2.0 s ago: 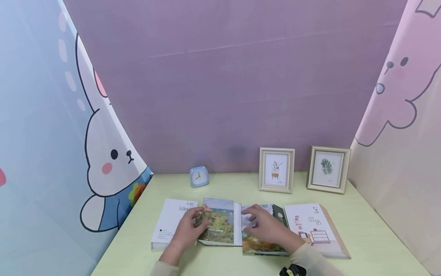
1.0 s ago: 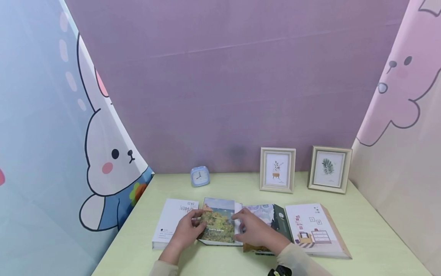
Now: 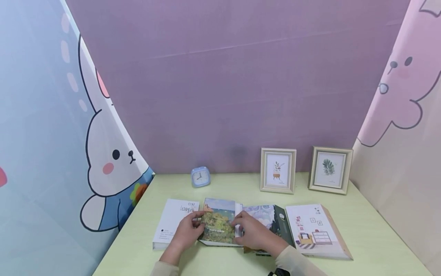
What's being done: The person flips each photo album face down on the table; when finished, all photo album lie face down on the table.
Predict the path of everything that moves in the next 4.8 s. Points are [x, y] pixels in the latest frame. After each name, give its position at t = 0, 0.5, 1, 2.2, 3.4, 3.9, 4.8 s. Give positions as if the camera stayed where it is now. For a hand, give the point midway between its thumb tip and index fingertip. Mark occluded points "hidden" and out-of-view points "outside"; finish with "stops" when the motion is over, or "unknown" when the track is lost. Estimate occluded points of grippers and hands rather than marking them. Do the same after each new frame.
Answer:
left hand: [203, 220] [203, 220] [203, 219] [203, 211] [204, 211] [207, 212] [212, 215]
right hand: [229, 235] [229, 235] [229, 236] [226, 231] [222, 225] [221, 220] [223, 217]

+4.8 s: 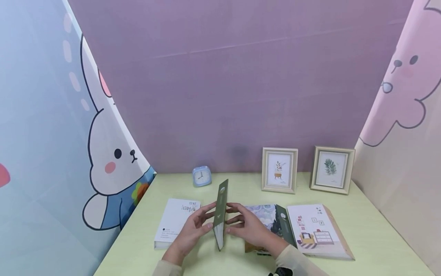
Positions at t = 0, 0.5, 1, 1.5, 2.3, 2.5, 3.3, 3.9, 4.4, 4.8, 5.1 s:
green photo album with painted coastal cover: [220, 214] [222, 214] [227, 215] [232, 217] [233, 217] [233, 217] [231, 218] [230, 218] stops
left hand: [213, 214] [213, 216] [217, 220] [222, 224] [223, 227] stops
right hand: [224, 217] [226, 214] [234, 211] [240, 213] [244, 220] [244, 220] [243, 220] [242, 224] [241, 225] [240, 227] [239, 230]

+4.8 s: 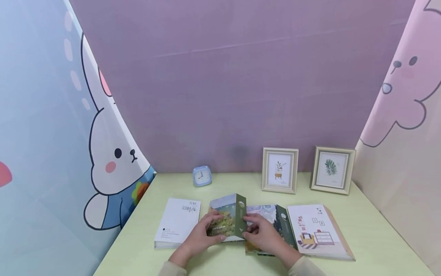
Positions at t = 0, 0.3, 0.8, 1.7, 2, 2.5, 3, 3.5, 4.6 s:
left hand: [222, 228] [222, 228] [223, 229] [221, 229] [219, 229] [219, 229] [217, 226] [204, 217] [163, 210]
right hand: [241, 227] [240, 230] [239, 231] [237, 236] [236, 236] [235, 235] [235, 233] [230, 227] [206, 226]

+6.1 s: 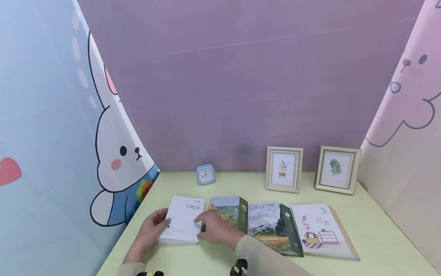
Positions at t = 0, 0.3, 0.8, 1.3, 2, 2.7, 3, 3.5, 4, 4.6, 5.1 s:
left hand: [167, 213] [168, 214] [168, 212] [167, 208] [167, 207] [163, 204] [163, 202] [170, 203] [175, 206] [179, 210] [179, 212]
right hand: [194, 230] [194, 234] [192, 236] [192, 234] [185, 229] [182, 224] [180, 222] [185, 214] [189, 212] [193, 209] [194, 210]

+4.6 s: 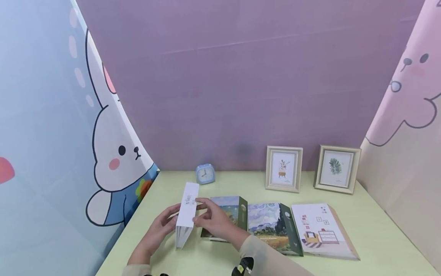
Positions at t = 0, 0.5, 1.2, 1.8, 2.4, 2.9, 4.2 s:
right hand: [192, 209] [193, 210] [193, 214] [193, 216] [193, 221] [193, 222] [193, 226]

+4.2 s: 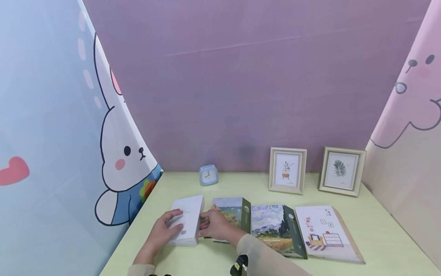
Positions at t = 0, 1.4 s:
right hand: [197, 227] [209, 217]

